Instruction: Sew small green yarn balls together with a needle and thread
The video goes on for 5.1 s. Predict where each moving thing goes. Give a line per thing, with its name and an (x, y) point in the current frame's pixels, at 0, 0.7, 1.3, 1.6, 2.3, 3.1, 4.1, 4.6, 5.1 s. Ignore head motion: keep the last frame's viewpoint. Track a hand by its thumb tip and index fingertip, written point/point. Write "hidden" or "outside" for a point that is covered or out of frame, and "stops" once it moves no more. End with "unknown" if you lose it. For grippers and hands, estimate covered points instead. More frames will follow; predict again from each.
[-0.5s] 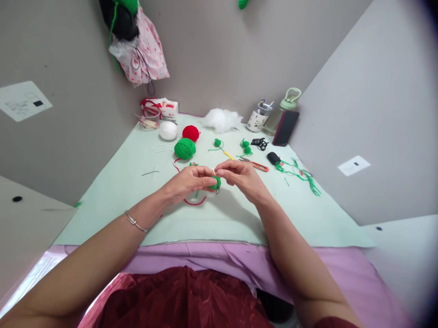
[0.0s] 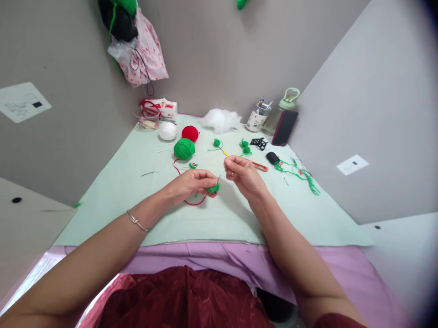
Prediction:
small green crocheted ball: (214, 188) (214, 184) (208, 172) (208, 170) (207, 171) (208, 174) (211, 177) (213, 180) (204, 167)
orange thread snips: (257, 166) (257, 166) (246, 165) (244, 166) (218, 168) (220, 170) (218, 174) (222, 174) (225, 174)
left hand: (219, 180)/(218, 184) (218, 177)/(224, 182) (211, 166)/(217, 166) (210, 168)/(214, 163) (211, 179)/(215, 161) (213, 181)/(216, 163) (216, 184)/(218, 165) (214, 179)/(222, 170) (202, 161)/(210, 165)
right hand: (225, 162)/(228, 166) (227, 157)/(229, 164) (252, 167)/(248, 164) (247, 169)/(247, 170) (221, 172)/(217, 177) (223, 173)/(224, 182) (219, 175)/(224, 183) (223, 174)/(215, 161) (224, 166)/(224, 171)

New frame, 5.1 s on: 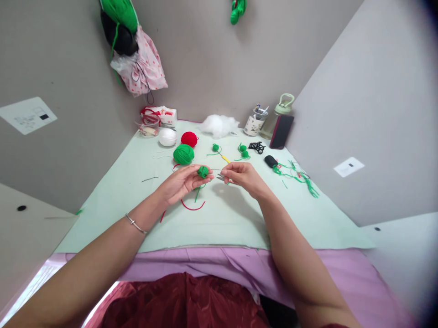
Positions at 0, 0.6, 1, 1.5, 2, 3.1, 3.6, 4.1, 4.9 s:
small green crocheted ball: (203, 172) (191, 163) (147, 116) (173, 147) stops
orange thread snips: (223, 179) (225, 179) (224, 178) (229, 179) (234, 180) stops
black thread spool: (271, 162) (271, 162) (271, 162) (271, 162) (271, 162) (271, 162) (271, 162) (271, 162) (238, 158)
sewing needle: (216, 169) (215, 166) (215, 165) (211, 169) hidden hidden hidden (217, 192) (217, 192)
left hand: (201, 167)/(208, 170) (188, 153)/(191, 159) (142, 116)/(138, 113) (165, 140)/(166, 134) (207, 183)/(210, 180) (207, 171)/(204, 179) (209, 173)/(209, 173) (219, 175)/(220, 176) (220, 158)/(217, 155)
right hand: (222, 171)/(222, 176) (223, 168)/(223, 172) (222, 167)/(222, 172) (221, 170)/(219, 175) (212, 179)/(209, 183) (224, 172)/(217, 172) (226, 189)/(223, 193) (248, 164)/(245, 166) (248, 147)/(239, 150)

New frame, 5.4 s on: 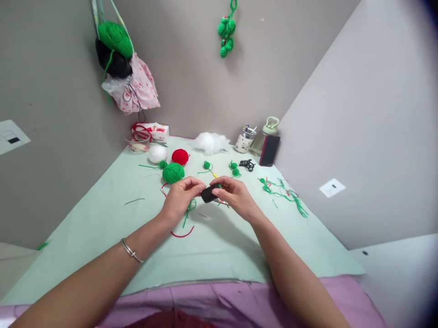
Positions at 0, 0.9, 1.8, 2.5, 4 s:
black thread spool: (211, 193) (202, 184) (203, 188) (202, 187) (206, 193)
green crocheted loop piece: (266, 188) (266, 188) hidden hidden (260, 166)
left hand: (206, 184)/(203, 188) (195, 183)/(195, 184) (196, 184)/(195, 186) (197, 185)/(196, 187) (201, 189)/(200, 192)
right hand: (211, 189)/(211, 187) (266, 174)/(266, 167) (280, 184)/(280, 182) unknown

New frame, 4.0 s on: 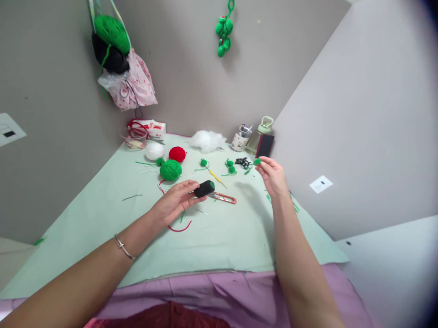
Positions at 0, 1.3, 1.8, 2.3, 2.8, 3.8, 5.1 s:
black thread spool: (204, 189) (237, 181) (201, 211) (225, 182) (245, 175) (255, 171) (243, 170)
green crocheted loop piece: (255, 164) (213, 172) stops
long red yarn strand: (178, 231) (178, 231) (189, 193) (178, 188) stops
green and red yarn scraps: (187, 205) (187, 205) (189, 186) (187, 180) stops
left hand: (199, 185)/(198, 188) (181, 187)/(179, 193) (190, 189)/(187, 191) (152, 154)/(148, 159) (125, 168)/(116, 171) (136, 192)/(133, 196) (207, 213)/(204, 215)
right hand: (261, 163)/(261, 159) (239, 172)/(231, 176) (196, 205)/(191, 206) (224, 173)/(219, 177) (251, 167)/(240, 173) (263, 170)/(249, 163) (244, 172)/(238, 166)

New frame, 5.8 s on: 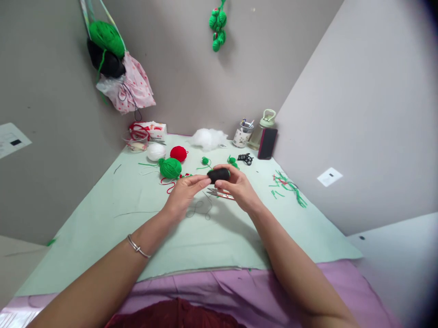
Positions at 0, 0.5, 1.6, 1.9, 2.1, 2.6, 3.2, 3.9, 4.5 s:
black thread spool: (219, 176) (203, 178) (200, 175) (183, 165) (178, 161) (199, 175) (174, 158) (189, 170) (175, 159)
left hand: (212, 179)/(213, 181) (192, 173)/(190, 176) (188, 172)/(186, 174) (173, 164)/(170, 165) (166, 161)/(164, 162) (188, 172)/(186, 175) (163, 159)/(160, 159) (180, 166)/(177, 171) (163, 159)/(160, 161)
right hand: (214, 183)/(214, 170) (243, 176)/(242, 181) (215, 190)/(209, 184) (300, 179)/(300, 192) (331, 180)/(303, 187) (211, 186)/(203, 182) (314, 189)/(312, 199) (214, 183)/(210, 189) (294, 205)/(293, 204)

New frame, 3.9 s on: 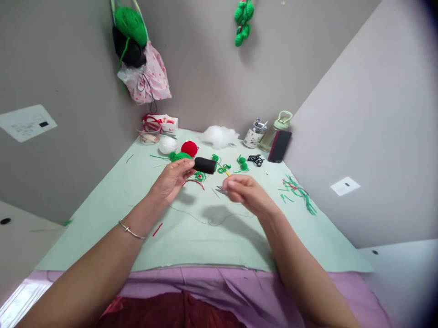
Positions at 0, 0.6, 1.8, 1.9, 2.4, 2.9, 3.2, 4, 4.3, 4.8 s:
black thread spool: (205, 166) (190, 154) (190, 155) (186, 151) (206, 168) (190, 155) (186, 152) (189, 155) (189, 154) (196, 158)
left hand: (196, 162)/(192, 166) (180, 153)/(176, 154) (180, 154)/(176, 154) (176, 152)/(173, 152) (196, 163)/(192, 168) (178, 154)/(175, 155) (174, 152)/(171, 152) (180, 154)/(176, 155) (179, 154)/(175, 155) (188, 157)/(183, 160)
right hand: (230, 181)/(225, 186) (306, 211)/(303, 211) (336, 224)/(328, 229) (312, 223)/(305, 223) (216, 187)/(211, 174) (342, 272)/(332, 287) (276, 210)/(269, 209) (259, 188)/(247, 193) (262, 208)/(251, 208) (238, 193)/(231, 191)

